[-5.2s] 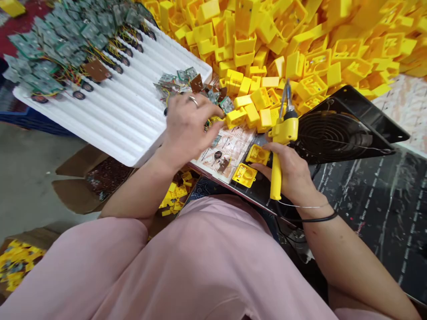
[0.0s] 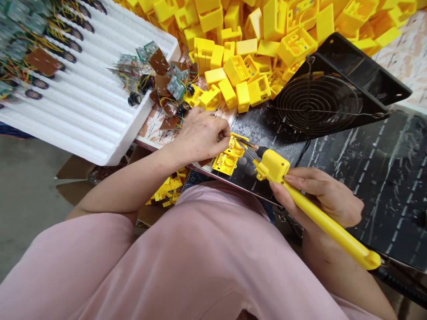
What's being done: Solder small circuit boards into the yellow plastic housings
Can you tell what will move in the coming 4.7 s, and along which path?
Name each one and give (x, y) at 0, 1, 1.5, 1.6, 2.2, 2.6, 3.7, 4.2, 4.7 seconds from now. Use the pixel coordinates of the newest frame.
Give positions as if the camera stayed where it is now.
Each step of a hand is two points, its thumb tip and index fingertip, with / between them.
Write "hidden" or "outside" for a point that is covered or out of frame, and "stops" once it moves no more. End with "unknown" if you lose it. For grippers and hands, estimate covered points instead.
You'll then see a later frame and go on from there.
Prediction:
yellow soldering gun: (274, 167) (302, 154) (293, 145) (297, 135) (226, 78) (228, 74) (271, 94) (230, 74) (245, 110)
yellow plastic housing: (211, 98) (211, 95) (219, 119) (219, 119) (217, 120) (218, 119) (238, 142) stops
yellow plastic housing: (228, 93) (228, 93) (224, 99) (224, 101) hidden hidden (237, 120) (245, 122) (252, 124)
small wired circuit board: hidden hidden hidden (186, 128) (184, 130) (185, 129) (195, 143) (202, 141) hidden
left hand: (224, 136)/(221, 138) (209, 100)/(205, 92) (207, 100)/(202, 93) (170, 91)/(175, 91) (172, 130)/(172, 126) (169, 120)/(179, 117) (189, 136)/(194, 135) (209, 136)/(209, 140) (223, 140)/(224, 144)
right hand: (269, 179)/(279, 183) (274, 182)/(275, 163) (266, 165)/(257, 161) (257, 161)/(256, 155) (213, 124)/(214, 109) (208, 125)/(210, 106) (244, 136)/(239, 123) (226, 109)/(215, 104) unknown

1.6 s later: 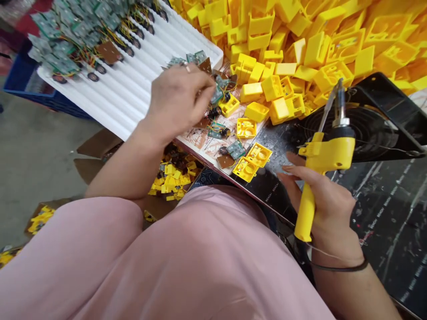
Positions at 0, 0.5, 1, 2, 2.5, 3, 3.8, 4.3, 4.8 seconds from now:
yellow soldering gun: (327, 156) (264, 93) (267, 90) (307, 114) (270, 90) (278, 124) (294, 186) (288, 184) (317, 187)
yellow plastic housing: (246, 128) (244, 128) (244, 127) (260, 152) stops
yellow plastic housing: (257, 112) hidden hidden (264, 132) (271, 135) (278, 138) stops
small wired circuit board: (216, 130) (214, 131) (216, 131) (224, 145) (227, 145) hidden hidden hidden hidden
left hand: (213, 96)/(213, 95) (201, 129)/(201, 125) (204, 120)/(211, 119) (219, 137)/(222, 137) (235, 141)/(232, 145) (248, 147)/(247, 151) (246, 149)/(243, 152) stops
right hand: (280, 173)/(281, 167) (241, 131)/(245, 117) (236, 131)/(241, 114) (271, 147)/(269, 134) (257, 120)/(248, 113) unknown

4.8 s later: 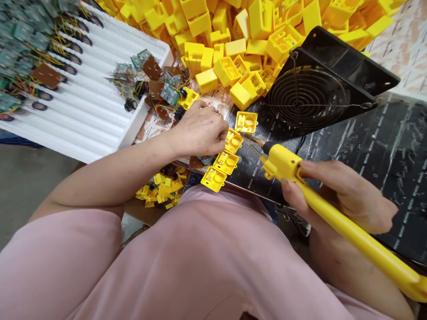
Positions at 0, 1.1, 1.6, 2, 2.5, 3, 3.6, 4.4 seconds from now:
yellow soldering gun: (283, 164) (283, 163) (283, 161) (283, 160) (262, 162) (270, 135) (280, 101) (247, 88)
yellow plastic housing: (246, 122) (246, 122) (246, 122) (246, 122) (246, 122) (246, 122) (249, 123) (229, 117)
small wired circuit board: hidden hidden (202, 140) hidden hidden hidden (212, 147) (212, 147)
left hand: (220, 139)/(215, 142) (216, 129)/(218, 133) (205, 134)/(207, 131) (221, 131)/(223, 135) (224, 129)/(223, 135) (225, 129)/(224, 136) (161, 117)/(171, 117) (178, 115)/(182, 118)
right hand: (279, 179)/(287, 162) (280, 173)/(296, 157) unknown

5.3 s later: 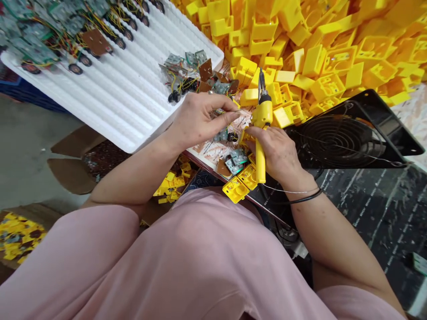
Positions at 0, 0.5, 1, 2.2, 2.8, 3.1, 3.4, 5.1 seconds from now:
yellow soldering gun: (262, 116) (274, 118) (341, 182) (292, 162) (286, 160) (298, 162) (293, 162) (293, 173)
yellow plastic housing: (248, 135) (251, 143) (260, 144) stops
small wired circuit board: (222, 135) (228, 146) hidden hidden hidden hidden hidden hidden
left hand: (236, 112)/(235, 115) (235, 128)/(235, 132) (243, 135)/(240, 137) (249, 133)/(246, 135) (247, 132)/(244, 133) (248, 132)/(244, 133) (248, 131)/(244, 133) (243, 138)/(239, 138)
right hand: (248, 141)/(242, 131) (251, 147)/(250, 133) (339, 203)/(372, 168) (285, 175)/(301, 182) (278, 173)/(294, 178) (289, 173)/(305, 181) (285, 173)/(300, 180) (288, 188)/(297, 195)

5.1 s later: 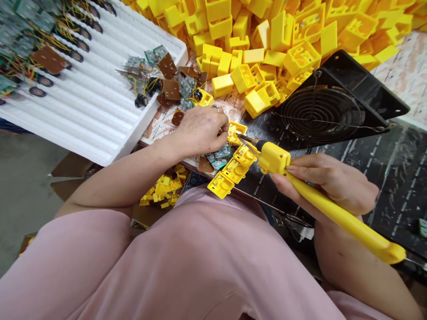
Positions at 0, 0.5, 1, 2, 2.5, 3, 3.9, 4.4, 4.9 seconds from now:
yellow soldering gun: (274, 159) hidden hidden (325, 118) (378, 187) (336, 168) (291, 147) (279, 142) (268, 134)
yellow plastic housing: (221, 185) (221, 185) (221, 185) (221, 185) (181, 188) hidden hidden hidden hidden
yellow plastic housing: (236, 133) (236, 133) (236, 133) (236, 133) (195, 168) hidden hidden hidden hidden
yellow plastic housing: hidden hidden hidden hidden hidden hidden (215, 147) (233, 153) (233, 153)
left hand: (222, 130)/(222, 131) (223, 132)/(222, 131) (224, 131)/(224, 130) (212, 157)/(222, 131) (186, 194)/(203, 178) (207, 106)/(215, 106) (209, 160)/(216, 134) (207, 148)/(212, 136) (167, 126)/(170, 133)

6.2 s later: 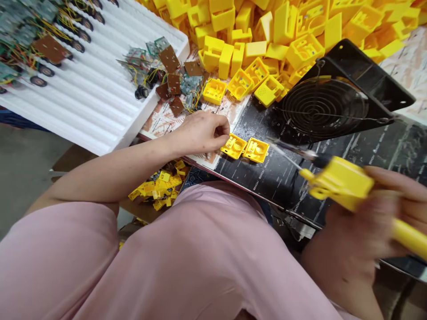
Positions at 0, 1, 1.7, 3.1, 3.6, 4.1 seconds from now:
yellow soldering gun: hidden (277, 169) (291, 170) (292, 171) (301, 164) (288, 136)
yellow plastic housing: (234, 147) (234, 147) (234, 147) (234, 147) (225, 152) hidden
left hand: (222, 136)/(224, 138) (224, 136)/(224, 136) (223, 140)/(222, 145) (221, 143)/(219, 147) (203, 153)/(206, 154) (186, 104)/(188, 98)

